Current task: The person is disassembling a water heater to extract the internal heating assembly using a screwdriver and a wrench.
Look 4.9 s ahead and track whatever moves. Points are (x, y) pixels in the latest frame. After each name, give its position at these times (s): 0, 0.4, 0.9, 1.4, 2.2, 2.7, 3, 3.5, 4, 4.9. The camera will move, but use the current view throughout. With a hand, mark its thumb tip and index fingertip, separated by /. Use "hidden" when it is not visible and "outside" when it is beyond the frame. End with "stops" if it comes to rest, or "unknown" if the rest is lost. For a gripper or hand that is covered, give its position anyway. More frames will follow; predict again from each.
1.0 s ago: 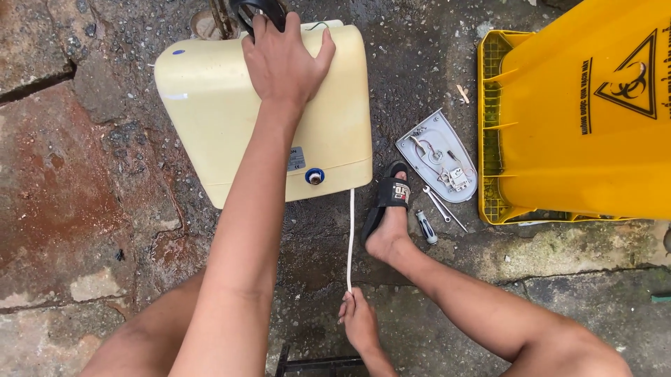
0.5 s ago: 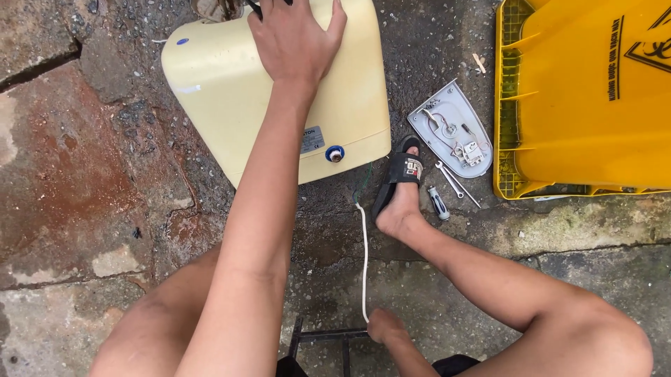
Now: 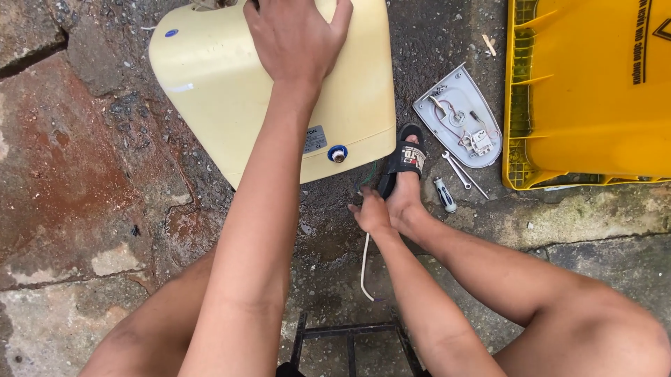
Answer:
cream water heater tank: (275, 89) (276, 85) (277, 95) (290, 114) (292, 121) (296, 143) (296, 152) (297, 167) (299, 172) (299, 172)
short white cable with green wire: (364, 264) (374, 313) (585, 200) (508, 220) (501, 241) (552, 272) stops
rusty coiled heating element with black gasket: (225, 3) outside outside (267, 31) (274, 69) (277, 127) (270, 152) (285, 152) (241, 247) (262, 216)
left hand: outside outside (344, 21)/(309, 17) (364, 72)/(330, 67) (363, 120)/(330, 108) (369, 169)/(339, 153) (362, 189)/(335, 174) (307, 200)/(325, 192) (217, 214)/(207, 192) (141, 159)/(171, 119)
right hand: (349, 204)/(361, 188) (372, 284)/(374, 290) outside (552, 274)/(538, 269) (531, 288)/(530, 296) (621, 231)/(623, 199) (414, 219)/(417, 166) (389, 239)/(385, 198) (335, 194)/(331, 156) (328, 179)/(282, 181)

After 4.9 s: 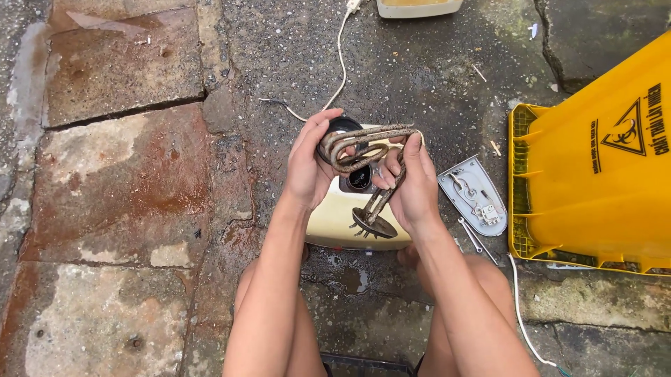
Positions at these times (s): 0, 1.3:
rusty coiled heating element with black gasket: (372, 162) (479, 145)
left hand: (325, 123)/(338, 112) (376, 195)/(376, 180)
right hand: (419, 135)/(391, 141) (525, 112)/(507, 128)

